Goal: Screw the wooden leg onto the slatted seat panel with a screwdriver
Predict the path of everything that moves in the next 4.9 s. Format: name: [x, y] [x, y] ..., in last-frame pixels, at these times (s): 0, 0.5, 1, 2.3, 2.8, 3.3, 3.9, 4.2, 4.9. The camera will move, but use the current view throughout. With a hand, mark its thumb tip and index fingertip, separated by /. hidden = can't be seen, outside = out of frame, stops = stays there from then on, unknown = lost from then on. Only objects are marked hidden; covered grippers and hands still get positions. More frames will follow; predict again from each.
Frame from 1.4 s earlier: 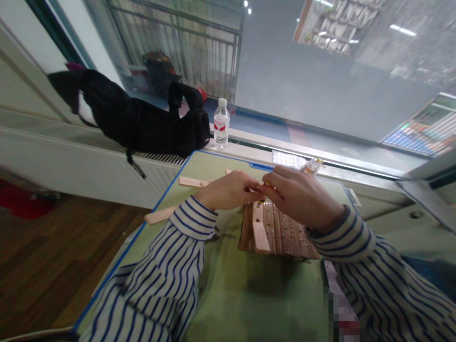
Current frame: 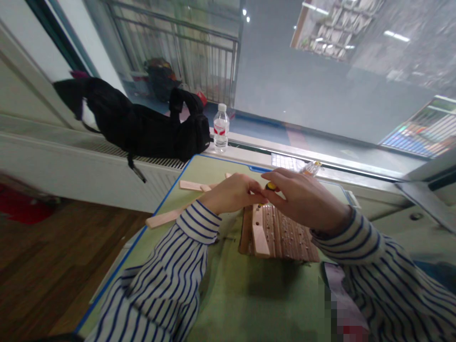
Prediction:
right hand: [264, 190]/[264, 187] [265, 191]/[270, 195] [266, 194]/[261, 192] [269, 192]/[268, 195] [265, 190]/[271, 194] [272, 195]/[266, 197] [267, 193]/[267, 194] [271, 196]/[265, 197] [268, 192]/[271, 192]

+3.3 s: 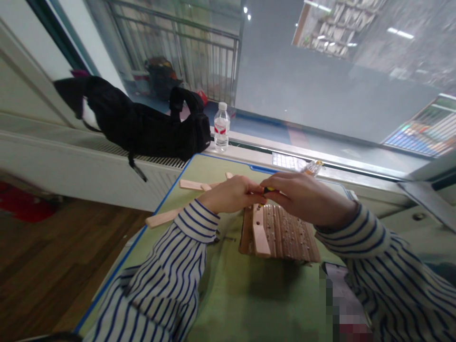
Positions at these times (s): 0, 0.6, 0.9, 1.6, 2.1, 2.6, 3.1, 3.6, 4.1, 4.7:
right hand: [270, 194]/[264, 196] [265, 193]/[266, 193] [268, 195]/[263, 197] [266, 192]/[269, 192] [265, 195]/[270, 195] [263, 195]/[268, 193] [265, 191]/[267, 191] [265, 193]/[269, 191] [266, 194]/[267, 195] [262, 196]/[257, 187]

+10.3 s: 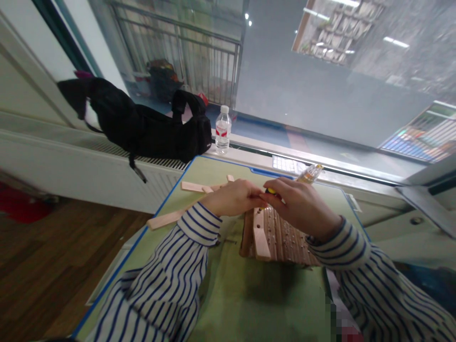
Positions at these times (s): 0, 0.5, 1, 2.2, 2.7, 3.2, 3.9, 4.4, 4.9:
left hand: [265, 203]/[267, 207] [271, 205]/[265, 208] [270, 208]/[269, 207] [260, 197]/[262, 203] [264, 197]/[263, 204] [263, 196]/[262, 205] [263, 198]/[264, 203] [259, 198]/[263, 196] [267, 206]/[265, 205]
right hand: [266, 196]/[264, 191] [270, 197]/[268, 196] [272, 198]/[267, 200] [268, 199]/[263, 201] [272, 199]/[270, 201] [271, 200]/[270, 201] [270, 200]/[268, 200] [272, 201]/[266, 196] [271, 195]/[265, 196]

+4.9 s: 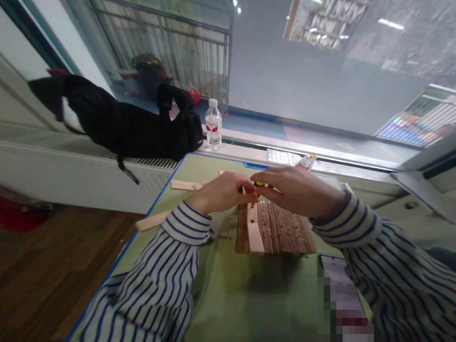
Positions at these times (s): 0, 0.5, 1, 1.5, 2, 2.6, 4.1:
yellow and black screwdriver: [258, 187] [259, 186] [260, 186] [261, 187] [259, 190] [261, 186] [252, 175]
left hand: [257, 200]/[256, 199] [257, 199]/[259, 201] [261, 200]/[258, 198] [262, 202]/[260, 199] [251, 196]/[257, 186] [252, 201]/[246, 182] [242, 235]/[255, 213]
right hand: [259, 189]/[254, 190] [257, 188]/[258, 188] [262, 189]/[257, 183] [261, 190]/[264, 192] [260, 189]/[261, 190] [264, 188]/[266, 190] [260, 178]/[248, 171]

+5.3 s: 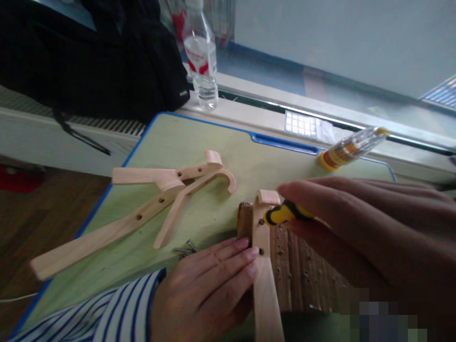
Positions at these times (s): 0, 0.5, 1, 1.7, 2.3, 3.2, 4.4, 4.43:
yellow and black screwdriver: [286, 212] [301, 239] [308, 251] [294, 253] [298, 249] [283, 263] stops
left hand: [240, 298]/[272, 272] [261, 275]/[249, 199] [272, 264]/[277, 189] [269, 269]/[275, 190] [268, 266]/[273, 192] [270, 275]/[276, 207] [268, 272]/[275, 199] [268, 272]/[275, 199]
right hand: [308, 232]/[285, 215] [320, 269]/[293, 223] [321, 284]/[290, 234] [304, 269]/[306, 256] [297, 262]/[308, 241] [290, 284]/[295, 270] [284, 274]/[295, 261] [284, 272]/[294, 260]

